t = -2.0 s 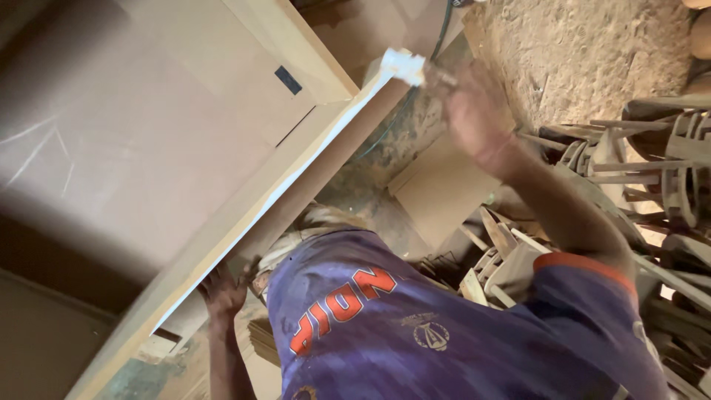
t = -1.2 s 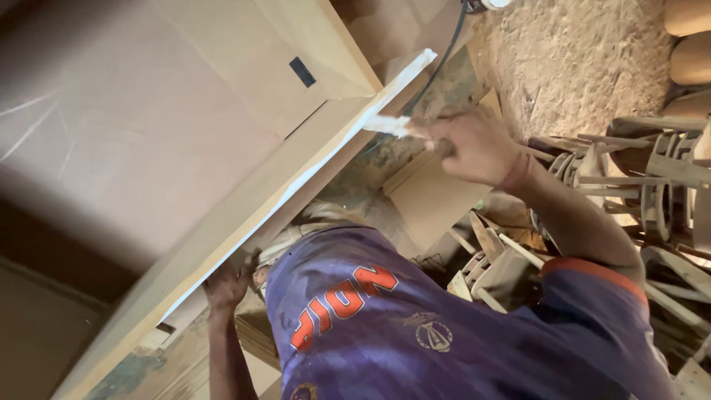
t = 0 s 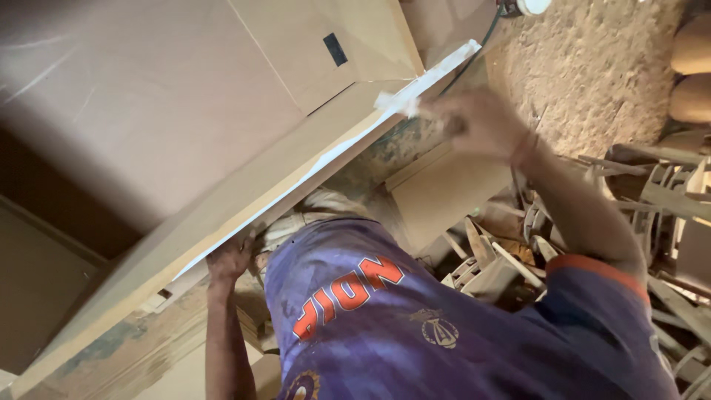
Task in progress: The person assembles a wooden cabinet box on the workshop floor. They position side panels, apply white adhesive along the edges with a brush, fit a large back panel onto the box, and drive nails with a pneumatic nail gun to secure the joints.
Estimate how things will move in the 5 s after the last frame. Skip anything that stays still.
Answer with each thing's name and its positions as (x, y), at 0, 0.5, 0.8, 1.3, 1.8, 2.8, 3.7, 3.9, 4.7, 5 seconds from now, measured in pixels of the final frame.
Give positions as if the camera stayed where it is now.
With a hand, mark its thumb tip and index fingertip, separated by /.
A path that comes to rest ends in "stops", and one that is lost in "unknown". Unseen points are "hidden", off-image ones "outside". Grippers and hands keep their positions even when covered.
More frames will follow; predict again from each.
glue brush with wooden handle: (418, 107) (397, 117) (371, 119) (333, 160) (282, 210) (151, 331) (289, 231) (222, 259) (216, 285) (274, 242)
left hand: (259, 228)/(237, 212) (252, 226)/(231, 211) (239, 232)/(226, 221) (209, 260)/(202, 252) (180, 280)/(175, 274) (124, 315)/(121, 302) (97, 320)/(94, 309) (107, 313)/(102, 302) (101, 310)/(106, 301) (114, 312)/(113, 300)
right hand: (444, 128)/(416, 105) (426, 142)/(395, 116) (398, 149)/(374, 116) (365, 178)/(339, 151) (319, 233)/(297, 210) (193, 347)/(162, 338) (305, 264)/(287, 238) (259, 290)/(230, 272) (252, 325)/(221, 289) (295, 268)/(271, 239)

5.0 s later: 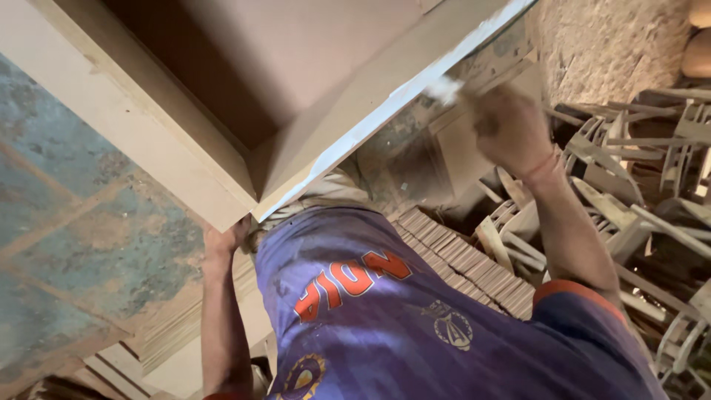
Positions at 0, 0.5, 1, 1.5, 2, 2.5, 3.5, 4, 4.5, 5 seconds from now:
glue brush with wooden handle: (459, 96) (412, 116) (346, 161) (305, 192) (290, 238) (453, 41) outside outside outside outside
left hand: (252, 203)/(247, 194) (249, 200)/(249, 193) (240, 208)/(230, 193) (211, 224)/(201, 209) (214, 224)/(204, 207) (224, 223)/(212, 208) (267, 181)/(260, 190) (343, 171)/(326, 176) (341, 149)/(318, 153) (265, 150)/(241, 176)
right hand: (478, 119)/(456, 92) (447, 136)/(422, 115) (374, 187)/(348, 157) (333, 217)/(308, 186) (327, 269)/(298, 232) (460, 67)/(450, 37) unknown

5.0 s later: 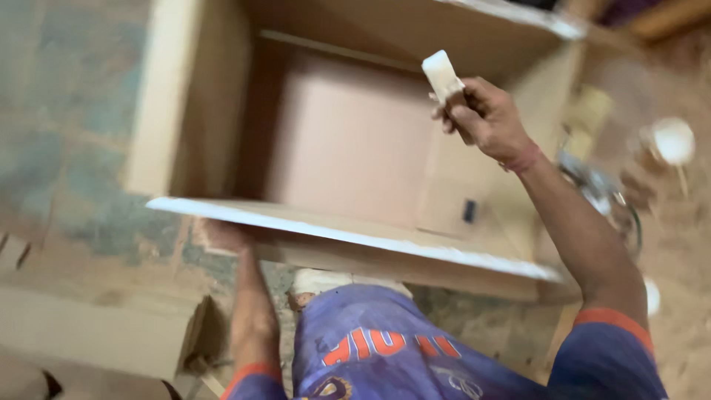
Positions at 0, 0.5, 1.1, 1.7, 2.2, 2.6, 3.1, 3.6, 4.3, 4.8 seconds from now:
glue brush with wooden handle: (450, 91) outside (228, 88) (209, 136) (210, 81) (233, 115) outside outside (226, 69) (201, 153)
left hand: (228, 199)/(193, 196) (225, 198)/(196, 202) (219, 199)/(195, 196) (226, 188)/(193, 194) (226, 189)/(193, 194) (219, 196)/(196, 196) (225, 200)/(199, 200) (223, 201)/(201, 203) (223, 198)/(200, 195) (210, 197)/(191, 196)
right hand: (452, 109)/(444, 97) outside (254, 86)/(217, 77) (233, 149)/(203, 146) (232, 92)/(205, 82) (253, 111)/(234, 110) outside outside (254, 84)/(218, 78) (226, 152)/(191, 157)

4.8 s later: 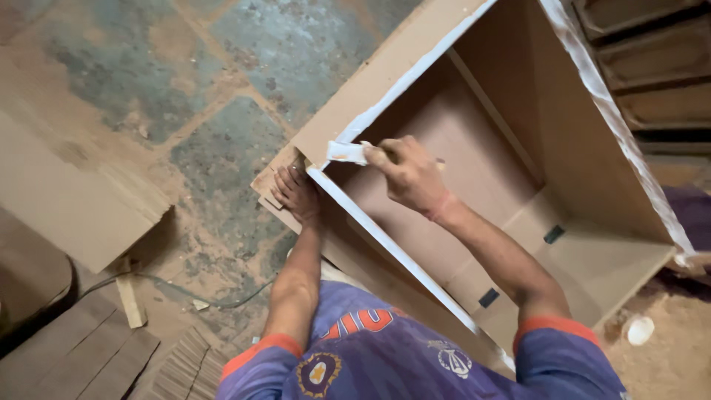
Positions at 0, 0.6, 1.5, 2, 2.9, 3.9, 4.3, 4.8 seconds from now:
glue brush with wooden handle: (366, 154) (604, 259) (619, 261) (564, 362) (640, 259) (658, 263) (615, 278) (582, 327)
left hand: (298, 162)/(283, 150) (307, 175)/(293, 172) (349, 332)/(333, 325) (351, 332)/(336, 326) (362, 333)/(345, 326) (365, 320)/(347, 312) stops
right hand: (383, 166)/(360, 156) (607, 271)/(592, 264) (615, 268)/(620, 260) (568, 363)/(568, 358) (634, 262)/(644, 257) (654, 270)/(659, 260) (623, 288)/(616, 280) (599, 328)/(586, 323)

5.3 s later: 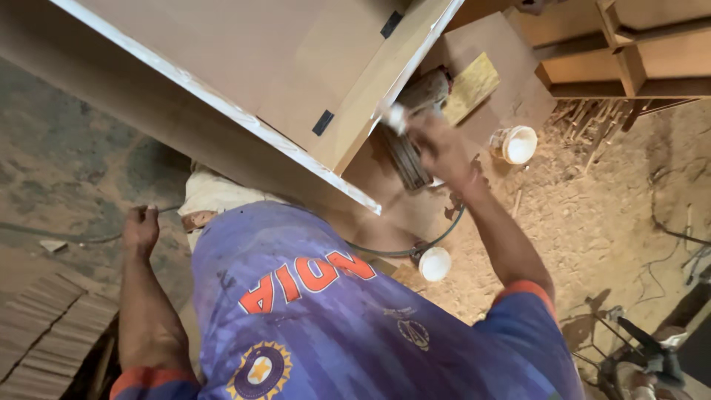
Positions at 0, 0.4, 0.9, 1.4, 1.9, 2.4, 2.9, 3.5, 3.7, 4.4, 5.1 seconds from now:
glue brush with wooden handle: (407, 124) (370, 146) (414, 110) (379, 135) (396, 134) outside (460, 44) (390, 123) (341, 59) outside outside
left hand: (159, 191)/(151, 193) (171, 188)/(164, 192) (169, 192)/(160, 196) (172, 198)/(167, 201) (169, 192)/(159, 193) (155, 187)/(152, 191) (158, 190)/(151, 190) (83, 191)/(74, 187) (7, 127)/outside outside outside
right hand: (430, 137)/(409, 119) (379, 154)/(367, 139) (415, 137)/(399, 114) (395, 150)/(379, 128) (408, 144)/(397, 127) outside unknown

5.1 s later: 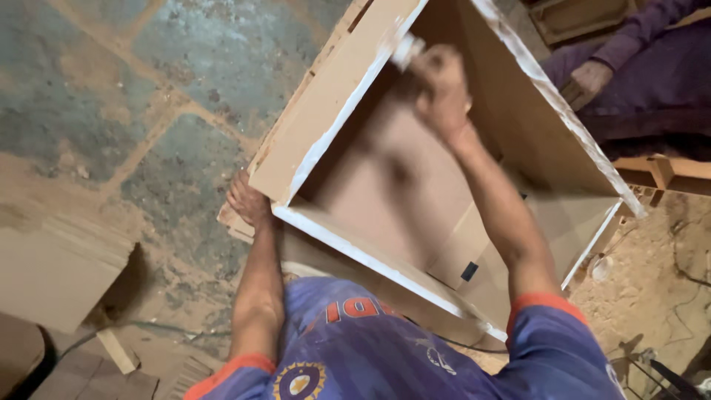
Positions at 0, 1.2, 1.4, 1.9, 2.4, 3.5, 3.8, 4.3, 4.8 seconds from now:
glue brush with wooden handle: (414, 58) (385, 113) (335, 175) (375, 131) (374, 186) (551, 394) hidden hidden hidden
left hand: (250, 158)/(235, 149) (248, 158)/(232, 152) (248, 159)/(231, 153) (252, 156)/(234, 153) (265, 162)/(249, 159) (395, 291)/(392, 279) (424, 306)/(422, 297) (376, 348)/(376, 340) (330, 387)/(334, 371)
right hand: (433, 81)/(416, 56) (389, 141)/(372, 119) (356, 182)/(335, 173) (388, 142)/(364, 127) (387, 178)/(367, 168) (542, 369)/(554, 371) (435, 377)/(432, 382) outside outside

